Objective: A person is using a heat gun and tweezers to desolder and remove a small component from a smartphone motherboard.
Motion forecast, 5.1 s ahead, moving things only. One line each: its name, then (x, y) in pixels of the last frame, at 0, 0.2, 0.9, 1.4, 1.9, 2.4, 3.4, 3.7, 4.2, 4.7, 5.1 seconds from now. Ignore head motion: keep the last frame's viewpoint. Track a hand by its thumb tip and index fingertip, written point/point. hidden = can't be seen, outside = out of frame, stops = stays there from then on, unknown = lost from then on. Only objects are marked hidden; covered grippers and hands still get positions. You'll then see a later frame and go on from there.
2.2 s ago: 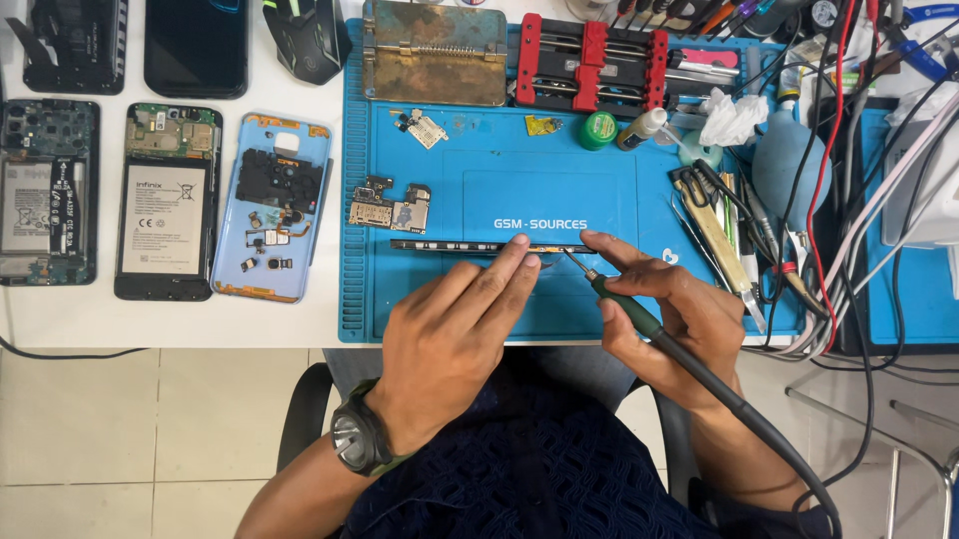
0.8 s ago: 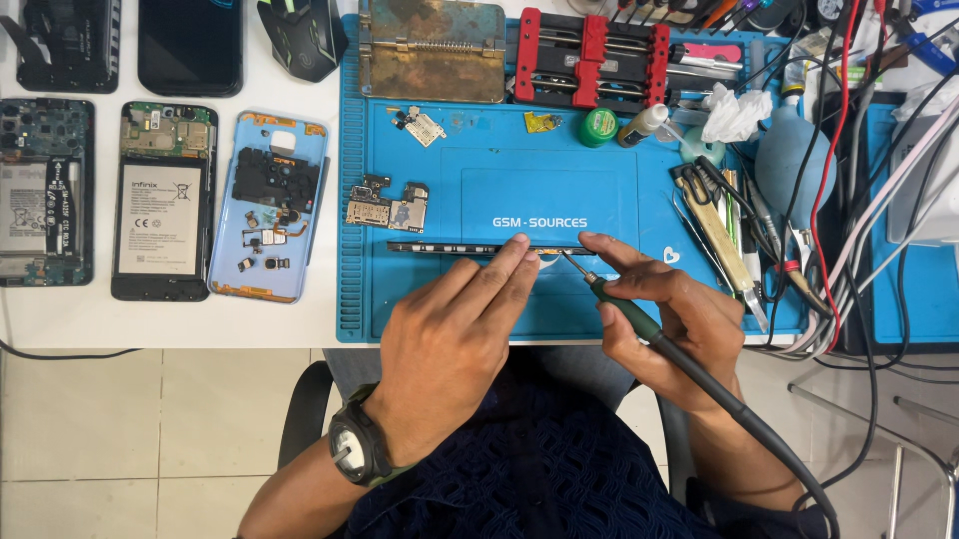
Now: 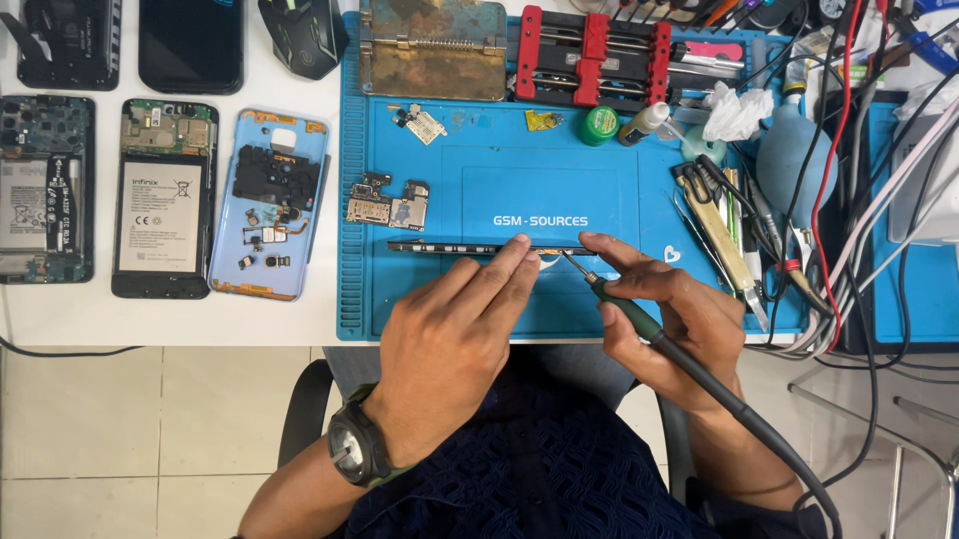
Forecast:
left hand: (491, 285)/(533, 258) (487, 296)/(532, 255) (480, 302)/(531, 258) (482, 304)/(532, 258) (483, 299)/(533, 257) (490, 293)/(533, 258) (483, 297)/(533, 259) stops

